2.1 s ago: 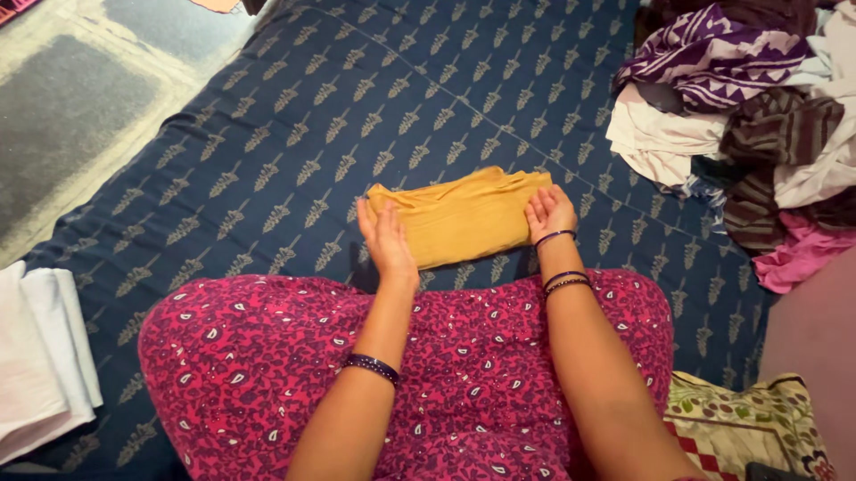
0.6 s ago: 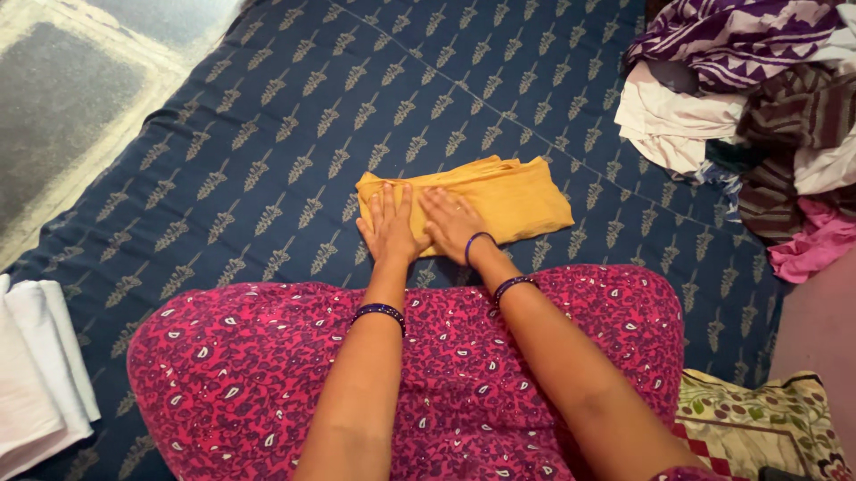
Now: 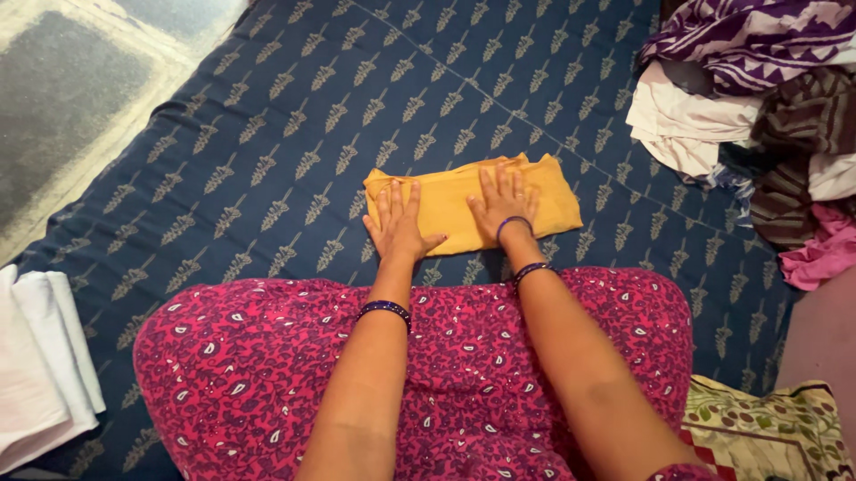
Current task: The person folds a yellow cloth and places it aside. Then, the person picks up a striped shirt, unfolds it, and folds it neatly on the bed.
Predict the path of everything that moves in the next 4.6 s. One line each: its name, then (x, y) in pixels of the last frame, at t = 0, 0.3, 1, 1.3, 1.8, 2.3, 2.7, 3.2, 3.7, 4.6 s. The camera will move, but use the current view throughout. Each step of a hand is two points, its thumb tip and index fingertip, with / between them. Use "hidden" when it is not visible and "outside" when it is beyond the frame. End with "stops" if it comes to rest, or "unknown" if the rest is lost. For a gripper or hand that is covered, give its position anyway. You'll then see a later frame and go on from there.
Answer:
yellow cloth: (472, 206) (472, 207) (470, 207) (469, 209) (468, 209) (460, 212) (458, 211) (388, 208) (166, 136) (107, 263)
left hand: (445, 242)/(414, 181) (445, 243)/(414, 182) (446, 242)/(414, 181) (443, 238)/(408, 184) (419, 225)/(390, 194) (407, 229)/(393, 216) (409, 212)/(406, 204) (337, 177)/(344, 147) (72, 51)/(60, 34) (130, 354)/(95, 346)
right hand: (469, 198)/(485, 167) (492, 184)/(512, 158) (498, 179)/(520, 156) (516, 179)/(543, 158) (523, 183)/(546, 163) (510, 199)/(543, 196) (506, 201)/(507, 203) (515, 200)/(498, 210) (496, 199)/(489, 199) (491, 203)/(488, 202)

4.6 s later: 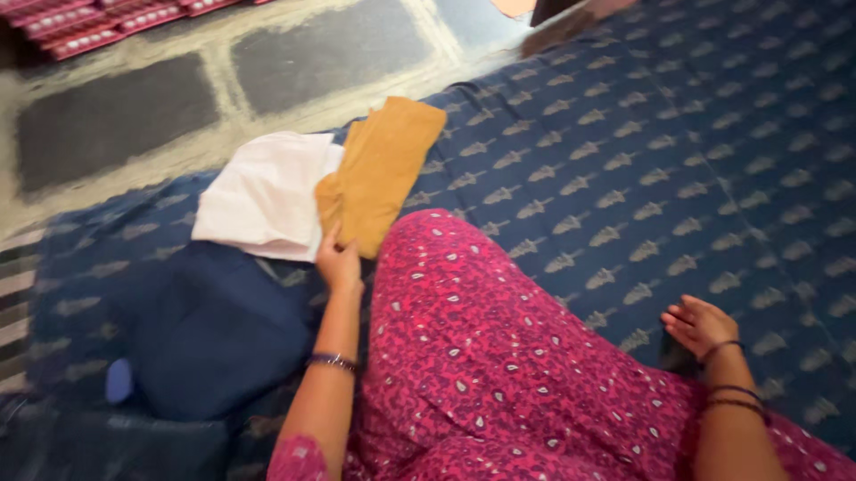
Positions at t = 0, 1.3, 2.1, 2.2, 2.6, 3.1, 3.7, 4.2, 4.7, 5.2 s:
yellow cloth: (381, 174) hidden hidden hidden hidden hidden (460, 176) stops
maroon striped shirt: outside outside outside outside outside outside (710, 217) (641, 187) (592, 169) (601, 212)
left hand: (355, 241)/(339, 222) (603, 324)/(626, 261) (606, 328)/(626, 266) (608, 330)/(628, 267) (621, 334)/(643, 269) (708, 330)/(719, 279) (637, 179)/(657, 167) (480, 142)/(498, 99) (521, 122)/(536, 97) (674, 268)/(665, 250)
right hand: (685, 295)/(678, 293) outside outside outside outside (724, 329)/(723, 332) (696, 317)/(684, 297) outside outside outside

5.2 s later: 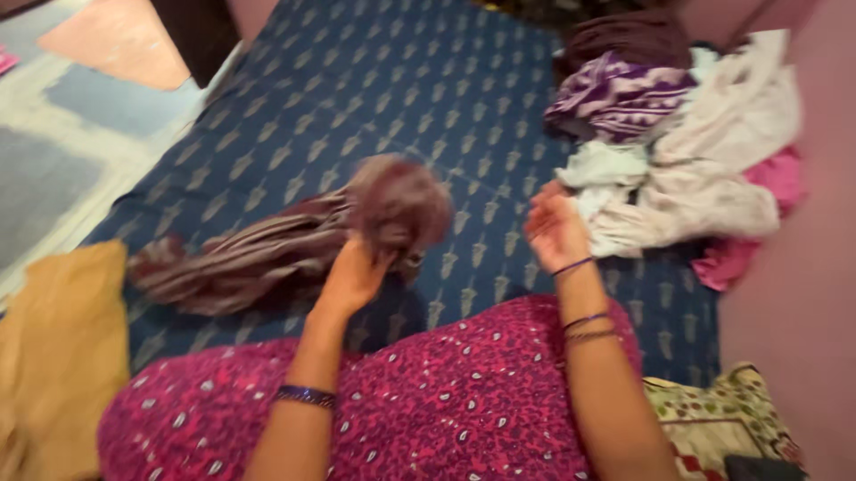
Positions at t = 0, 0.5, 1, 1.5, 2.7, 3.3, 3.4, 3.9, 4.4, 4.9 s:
maroon striped shirt: (314, 240) (312, 253) (340, 239) (341, 243) (354, 230) (355, 266) (354, 268) (359, 264) (352, 272) (340, 188)
cream garment with dark trim: (716, 167) (664, 210) stops
left hand: (391, 251)/(379, 240) (379, 247)/(374, 246) (295, 260)/(290, 231) (341, 261)/(339, 258) (209, 229)/(218, 226) (284, 281)/(265, 255) (309, 300)/(295, 272) (325, 295)/(320, 280) (284, 243)/(270, 232) (165, 149)/(162, 146)
right hand: (552, 197)/(550, 190) (491, 226)/(467, 229) (535, 225)/(543, 215) (421, 280)/(421, 254) (454, 261)/(460, 250) (472, 261)/(474, 264) (465, 257)/(465, 259) (451, 261)/(454, 254) (428, 250)/(426, 222) (533, 83)/(510, 78)

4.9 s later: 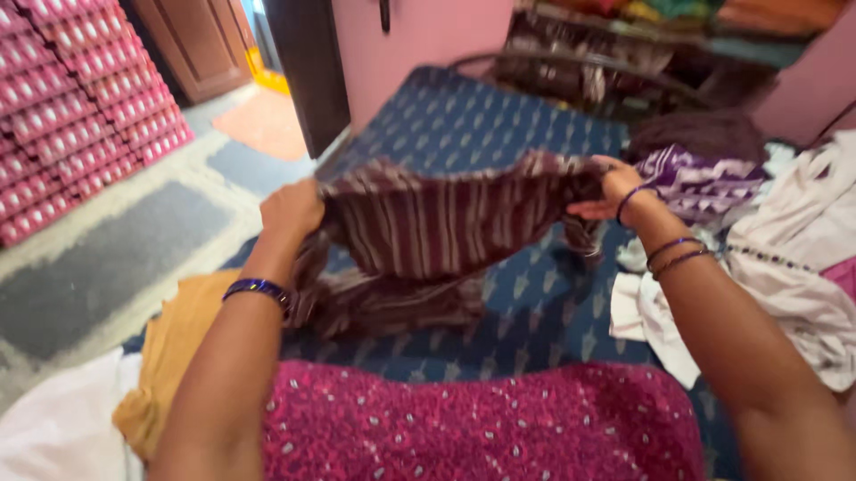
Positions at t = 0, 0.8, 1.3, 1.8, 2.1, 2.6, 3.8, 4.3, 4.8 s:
maroon striped shirt: (428, 240) outside (610, 3) outside (541, 139) (456, 230) (449, 241) (465, 242) (497, 235)

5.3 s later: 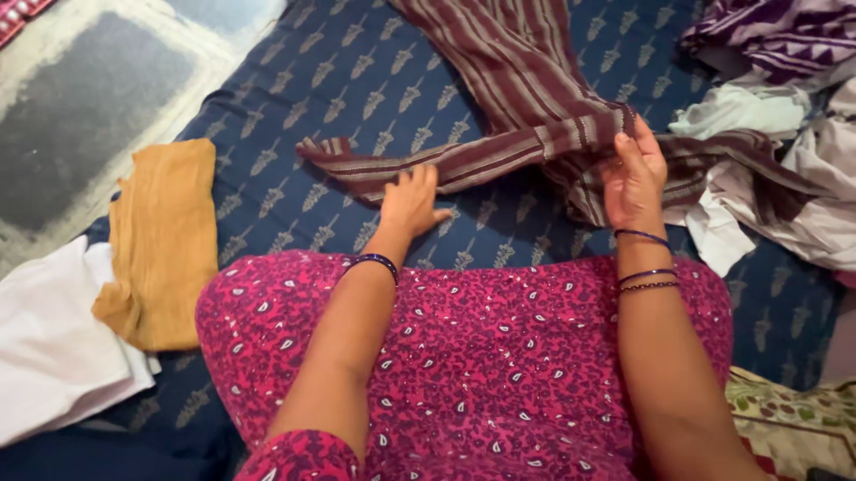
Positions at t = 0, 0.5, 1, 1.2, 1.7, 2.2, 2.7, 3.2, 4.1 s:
maroon striped shirt: (535, 94) (529, 91) (538, 94) (531, 97) (530, 104) (531, 111) (529, 107) stops
left hand: (440, 211)/(427, 166) (333, 153)/(336, 140) (223, 107)/(230, 95) (275, 169)/(277, 170) (266, 209)/(268, 206) (288, 189)/(273, 202) (289, 166)/(284, 179) (290, 209)/(287, 172) (278, 230)/(270, 231)
right hand: (617, 138)/(621, 111) (644, 137)/(657, 108) (682, 132)/(702, 109) (657, 148)/(665, 140) (609, 187)/(623, 178) (450, 226)/(446, 216) (347, 255)/(333, 239) (343, 254)/(332, 248) (347, 271)/(334, 262)

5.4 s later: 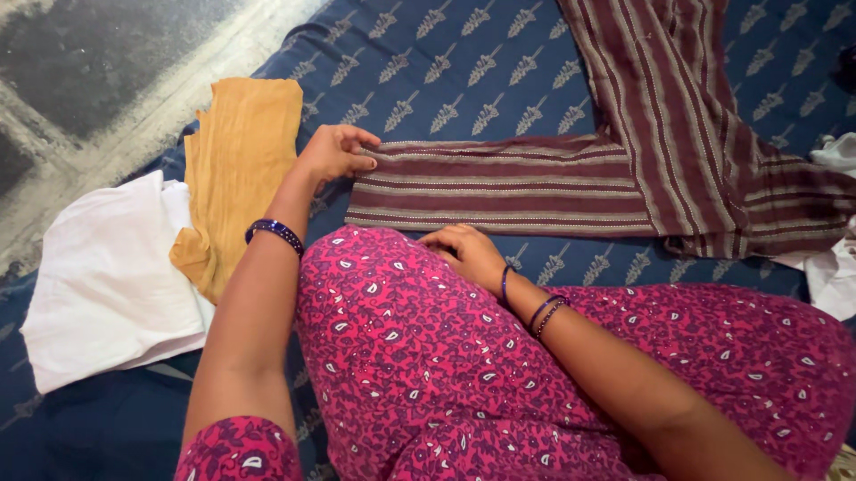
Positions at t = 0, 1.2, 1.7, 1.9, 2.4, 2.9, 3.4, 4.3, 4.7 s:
left hand: (371, 165)/(373, 144) (373, 140)/(371, 133) (365, 195)/(363, 139) (361, 200)/(354, 145) (390, 201)/(385, 138) (383, 219)/(355, 125) (376, 223)/(354, 124) (402, 146)/(357, 162) (384, 135)/(336, 159)
right hand: (434, 255)/(421, 241) (467, 232)/(462, 207) (467, 235)/(460, 208) (463, 237)/(457, 208) (401, 187)/(398, 155) (452, 181)/(478, 136) (597, 172)/(635, 138) (594, 176)/(626, 146) (535, 196)/(550, 152)

